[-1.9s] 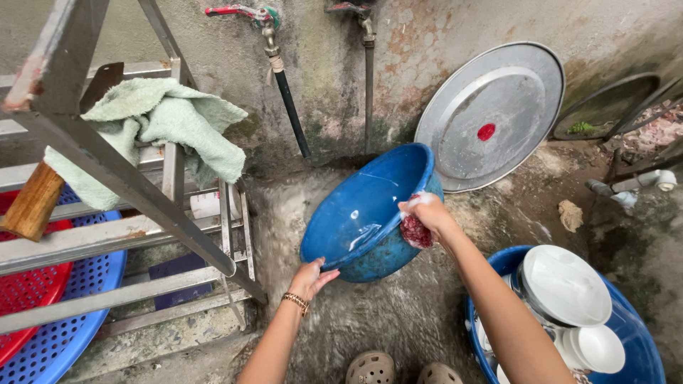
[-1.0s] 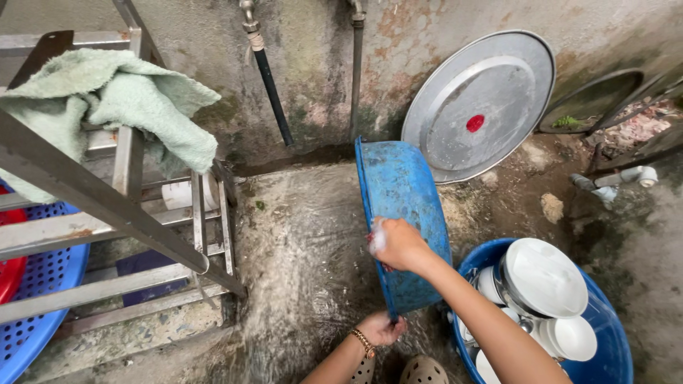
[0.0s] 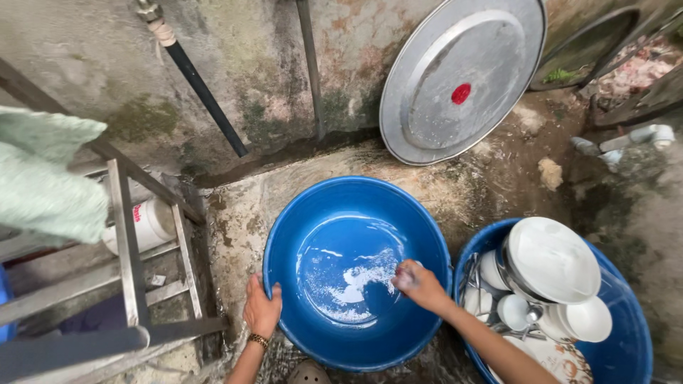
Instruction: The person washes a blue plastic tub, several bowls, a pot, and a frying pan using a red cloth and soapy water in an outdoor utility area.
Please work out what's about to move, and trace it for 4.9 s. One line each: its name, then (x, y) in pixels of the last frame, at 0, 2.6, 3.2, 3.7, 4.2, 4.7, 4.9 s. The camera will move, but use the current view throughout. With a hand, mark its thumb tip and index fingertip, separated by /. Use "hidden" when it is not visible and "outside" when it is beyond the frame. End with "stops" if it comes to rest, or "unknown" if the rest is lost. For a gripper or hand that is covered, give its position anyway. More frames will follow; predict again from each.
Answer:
blue plastic tub: (356, 273) (368, 267) (375, 266) stops
red scrubbing cloth: (403, 277) (405, 251) (408, 279) (323, 191) (407, 208) (402, 188) (407, 315)
left hand: (277, 285)/(262, 274) (285, 264)/(270, 252) (287, 265)/(271, 248) (279, 254)/(273, 240) (282, 257)/(271, 238) (288, 258)/(275, 240) (291, 265)/(277, 250)
right hand: (396, 278)/(401, 273) (391, 256)/(390, 246) (398, 283)/(397, 271) (324, 191)/(324, 191) (401, 228)/(400, 217) (403, 203)/(394, 192) (385, 312)/(384, 298)

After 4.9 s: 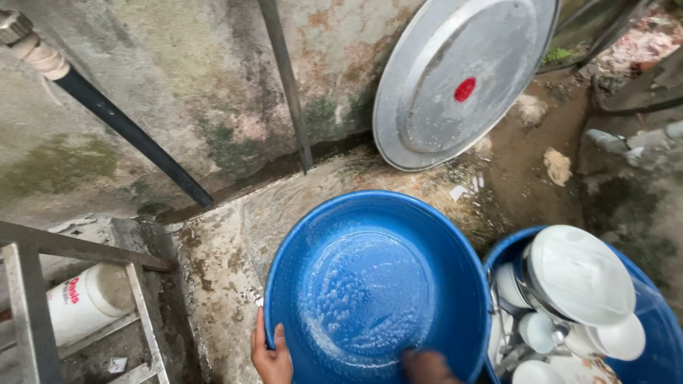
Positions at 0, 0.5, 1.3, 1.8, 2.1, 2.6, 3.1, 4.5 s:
blue plastic tub: (377, 297) (335, 276) (337, 221) stops
red scrubbing cloth: (416, 362) (366, 367) (522, 334) outside outside outside outside outside
left hand: (277, 326)/(259, 309) (265, 335)/(243, 326) (452, 342)/(447, 318) outside outside outside outside outside
right hand: (392, 360)/(389, 342) (366, 374)/(359, 365) (560, 308)/(518, 306) outside outside outside outside outside

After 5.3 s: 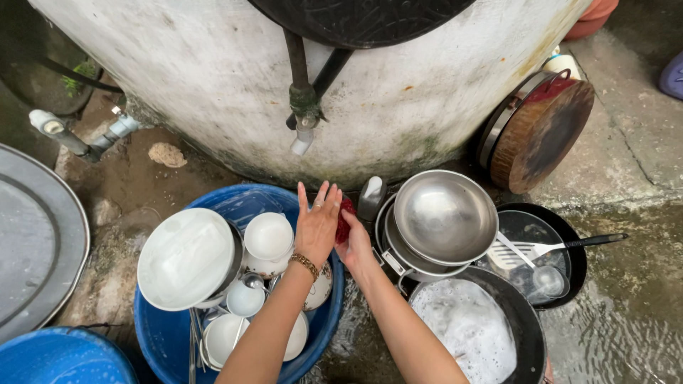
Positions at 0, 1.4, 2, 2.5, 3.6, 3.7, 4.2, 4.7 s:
red scrubbing cloth: (343, 219) (412, 217) (414, 241) (248, 318) (206, 313) (249, 284) (217, 363) (230, 304)
stainless steel bowl: (445, 217) (445, 217) (430, 240) (287, 316) (257, 304) (248, 306) (241, 311) (227, 321)
left hand: (326, 220)/(338, 189) (330, 251)/(336, 212) (389, 309)/(369, 278) (227, 348)/(238, 316) (199, 350)/(215, 321) (195, 353)/(207, 325) (177, 353)/(213, 319) (165, 356)/(183, 326)
right hand: (346, 211)/(337, 209) (425, 228)/(416, 217) (465, 269)/(476, 245) (280, 354)/(241, 335) (238, 329)/(208, 314) (253, 320)/(227, 304) (232, 365)/(217, 360) (269, 323)/(249, 322)

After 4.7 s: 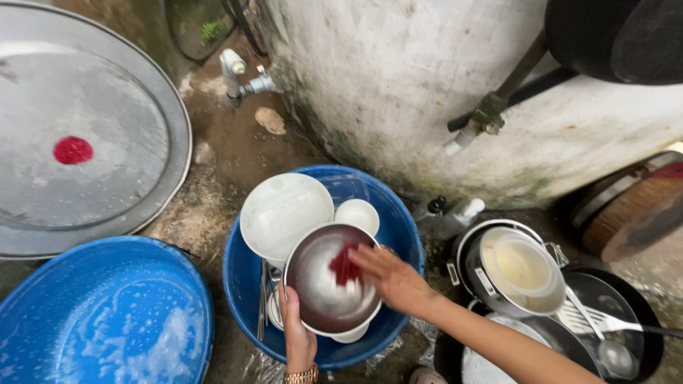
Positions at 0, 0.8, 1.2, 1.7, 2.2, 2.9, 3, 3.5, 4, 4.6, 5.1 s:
red scrubbing cloth: (346, 265) (340, 231) (356, 263) (357, 260) (345, 282) (311, 302) (321, 242) (341, 289) (321, 307) (338, 276) (327, 245)
right hand: (377, 294)/(359, 286) (358, 280)/(340, 257) (342, 278)/(336, 261) (375, 288)/(352, 278) (347, 281)/(340, 260) (334, 306)/(312, 296) (333, 284)/(317, 265) (356, 293)/(330, 270) (335, 309)/(321, 287) (357, 276)/(344, 261) (360, 270)/(327, 257)

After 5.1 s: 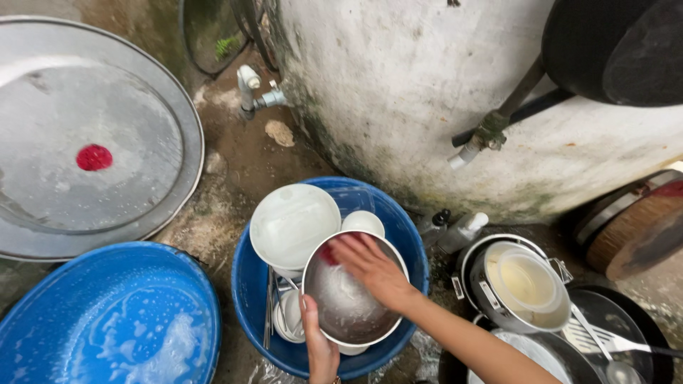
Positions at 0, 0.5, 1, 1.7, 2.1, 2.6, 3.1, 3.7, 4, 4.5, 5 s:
red scrubbing cloth: (337, 250) (363, 263) (338, 316) (350, 288) (364, 295) (346, 311) (337, 310) (353, 302) (368, 282) (346, 298) (317, 279)
stainless steel bowl: (354, 288) (349, 282) (361, 283) (344, 278) (345, 281) (341, 267) (354, 278) (335, 260) (346, 286) (347, 281) (358, 287)
left hand: (303, 299)/(311, 283) (308, 296)/(309, 280) (312, 291)/(317, 273) (300, 298)/(305, 280) (295, 293)/(309, 276) (311, 290)/(301, 276) (310, 293)/(321, 279) (310, 294)/(312, 277) (295, 289)/(305, 271) (300, 293)/(306, 279) (305, 301)/(309, 283)
right hand: (369, 276)/(337, 262) (362, 281)/(354, 264) (357, 312)/(333, 294) (368, 298)/(358, 270) (366, 325)/(350, 309) (354, 330)/(336, 315) (363, 324)/(339, 313) (358, 325)/(349, 314) (382, 315)/(366, 309) (366, 313)/(335, 292) (346, 286)/(328, 267)

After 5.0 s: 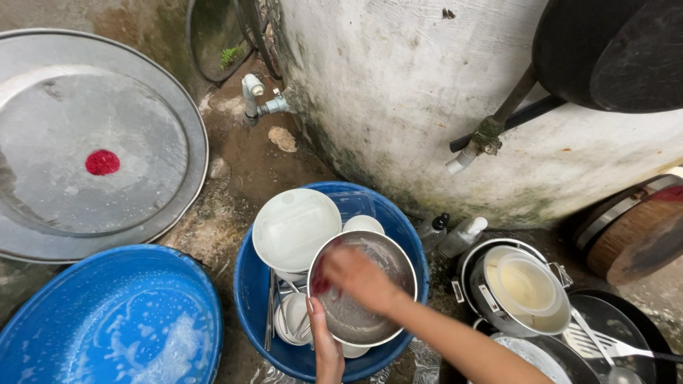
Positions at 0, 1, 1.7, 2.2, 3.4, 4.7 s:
red scrubbing cloth: (321, 279) (406, 257) (358, 310) (336, 315) (375, 287) (357, 273)
stainless steel bowl: (362, 288) (361, 291) (378, 314) (372, 306) (354, 313) (365, 309)
left hand: (310, 301)/(313, 285) (296, 294)/(323, 280) (324, 308)/(336, 299) (323, 303)/(335, 300) (313, 305)/(327, 306) (367, 306)/(333, 285)
right hand: (350, 286)/(332, 269) (398, 275)/(389, 252) (363, 324)/(353, 314) (351, 312)/(343, 302) (376, 274)/(364, 272) (356, 277)/(350, 272)

